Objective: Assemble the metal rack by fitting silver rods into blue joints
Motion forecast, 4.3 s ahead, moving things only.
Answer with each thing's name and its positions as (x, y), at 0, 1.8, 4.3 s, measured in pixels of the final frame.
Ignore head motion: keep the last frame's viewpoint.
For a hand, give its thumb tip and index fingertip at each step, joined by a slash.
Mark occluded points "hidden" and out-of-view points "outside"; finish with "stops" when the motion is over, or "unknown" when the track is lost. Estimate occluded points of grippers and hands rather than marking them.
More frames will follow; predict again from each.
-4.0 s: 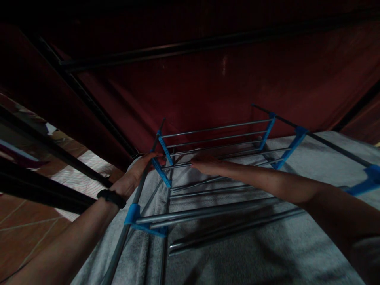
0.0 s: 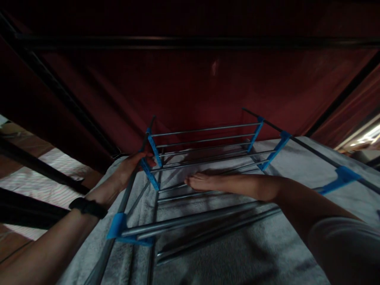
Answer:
right hand: (192, 184)/(188, 186) (183, 180)/(183, 179) (209, 182)/(205, 184)

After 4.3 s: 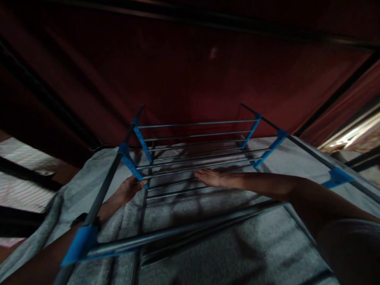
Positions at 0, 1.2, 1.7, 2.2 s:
metal rack with blue joints: (199, 180) (209, 181) stops

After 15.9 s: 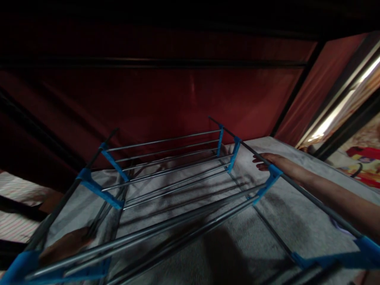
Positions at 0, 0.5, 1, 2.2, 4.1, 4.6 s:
metal rack with blue joints: (178, 202) (178, 202) (183, 194) (184, 191) (184, 195) (184, 195)
silver rod: hidden hidden (136, 159) hidden (174, 162) (173, 162)
right hand: (260, 158)/(254, 158) (247, 147)/(243, 145) (238, 142)/(234, 141) (234, 142)/(233, 144) (216, 157)/(207, 150) (212, 155)/(206, 155)

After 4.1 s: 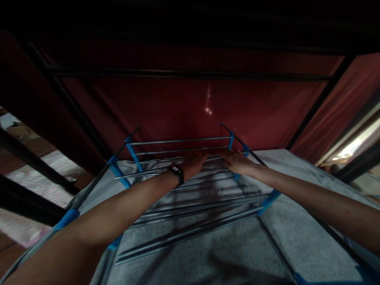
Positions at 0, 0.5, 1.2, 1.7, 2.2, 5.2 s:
silver rod: (184, 161) (185, 161) (189, 160) (192, 159) (190, 159) (174, 159)
right hand: (223, 161)/(215, 153) (220, 159)/(214, 158) (223, 157)/(216, 156) (220, 157)/(215, 156) (150, 167)/(143, 164) (237, 166)/(236, 164)

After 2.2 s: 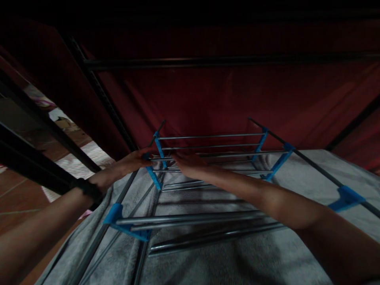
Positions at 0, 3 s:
metal rack with blue joints: (217, 190) (206, 190)
silver rod: (217, 155) (199, 155)
left hand: (155, 165)/(158, 153) (253, 168)/(258, 169)
right hand: (178, 162)/(171, 159) (271, 166)/(269, 164)

